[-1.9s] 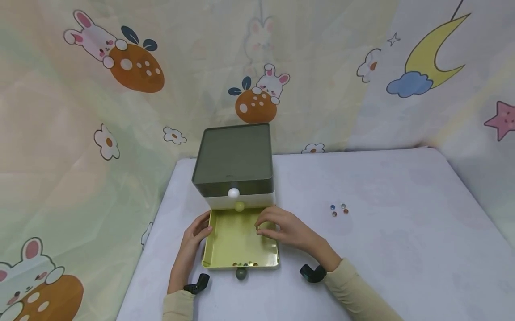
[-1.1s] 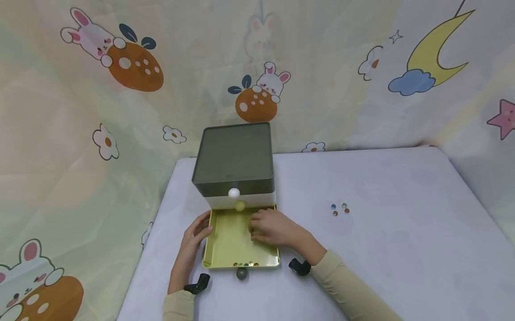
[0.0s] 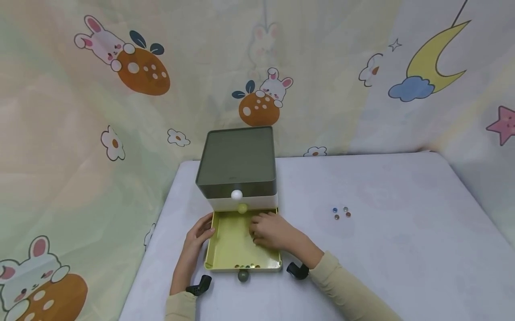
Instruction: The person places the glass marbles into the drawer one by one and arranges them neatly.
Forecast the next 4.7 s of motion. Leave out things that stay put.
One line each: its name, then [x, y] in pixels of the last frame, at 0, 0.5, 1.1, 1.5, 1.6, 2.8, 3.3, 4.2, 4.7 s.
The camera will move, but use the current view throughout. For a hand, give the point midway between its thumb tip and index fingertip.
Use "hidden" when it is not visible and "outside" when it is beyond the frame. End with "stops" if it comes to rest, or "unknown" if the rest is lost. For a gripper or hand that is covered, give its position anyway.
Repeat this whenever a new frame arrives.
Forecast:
right hand: [255, 241] [258, 238] [275, 229] [296, 219] [303, 216] [346, 207] [347, 211] [349, 211] [346, 205]

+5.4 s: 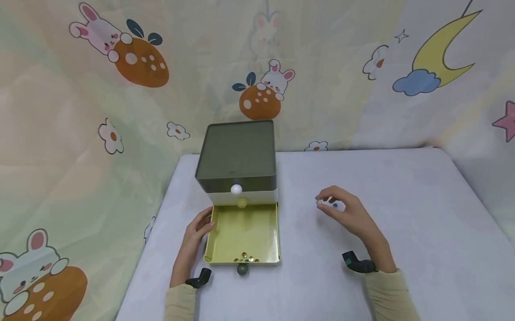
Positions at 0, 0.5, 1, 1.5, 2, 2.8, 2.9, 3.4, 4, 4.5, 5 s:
clear greenish glass marble: [319, 202] [292, 210] [268, 219] [254, 224] [249, 226] hidden hidden hidden [249, 255] stops
right hand: [321, 205] [294, 215] [268, 224] [254, 229] [250, 230] [251, 230] [252, 230] [253, 231] [254, 228] [267, 222] [291, 216]

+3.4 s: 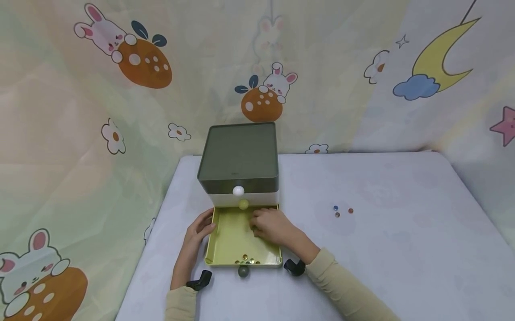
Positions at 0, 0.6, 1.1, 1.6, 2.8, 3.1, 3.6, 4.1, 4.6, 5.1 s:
red-orange glass marble: [351, 210] [351, 210] [351, 210] [351, 210] [351, 210] [351, 210] [351, 210] [350, 210] [345, 205] [334, 200]
right hand: [254, 233] [255, 230] [269, 223] [292, 218] [340, 201] [347, 201] [350, 208] [351, 213] [346, 206] [335, 202]

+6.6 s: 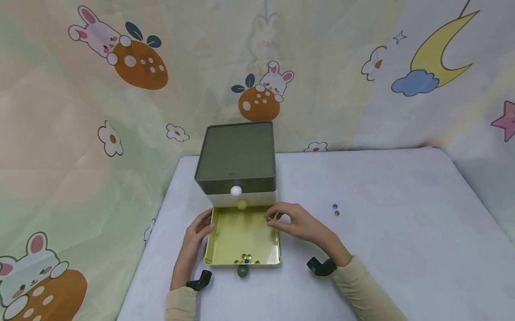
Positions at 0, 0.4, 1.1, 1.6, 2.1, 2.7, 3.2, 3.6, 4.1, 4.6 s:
red-orange glass marble: [269, 219] [259, 222] [251, 228] hidden hidden [246, 251] stops
right hand: [268, 224] [259, 226] [252, 232] [256, 231] [255, 233] [260, 233] [278, 223] [299, 212] [320, 200] [333, 200]

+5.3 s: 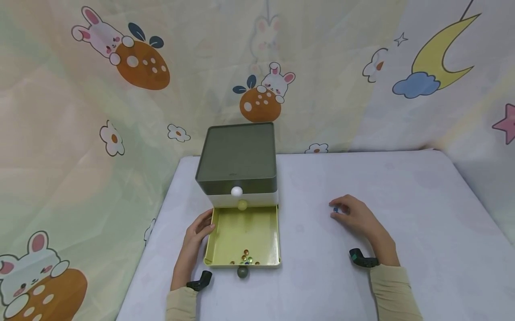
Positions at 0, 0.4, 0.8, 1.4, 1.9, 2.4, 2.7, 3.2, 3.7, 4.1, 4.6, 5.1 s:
blue glass marble: [336, 209] [335, 209] [334, 209] [328, 203] [318, 203] [304, 209] [291, 213] [273, 221] [260, 225] [257, 228] [257, 232] [257, 234]
right hand: [334, 211] [335, 212] [335, 213] [331, 207] [320, 205] [305, 211] [293, 216] [273, 228] [260, 231] [256, 233] [257, 239] [261, 238]

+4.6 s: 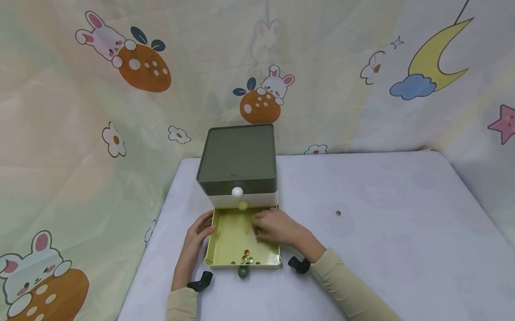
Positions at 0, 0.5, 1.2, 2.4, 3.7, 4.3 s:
blue glass marble: [257, 232] [257, 234] [257, 237] [251, 254] stops
right hand: [258, 239] [262, 239] [260, 239] [277, 227] [341, 200] [344, 208]

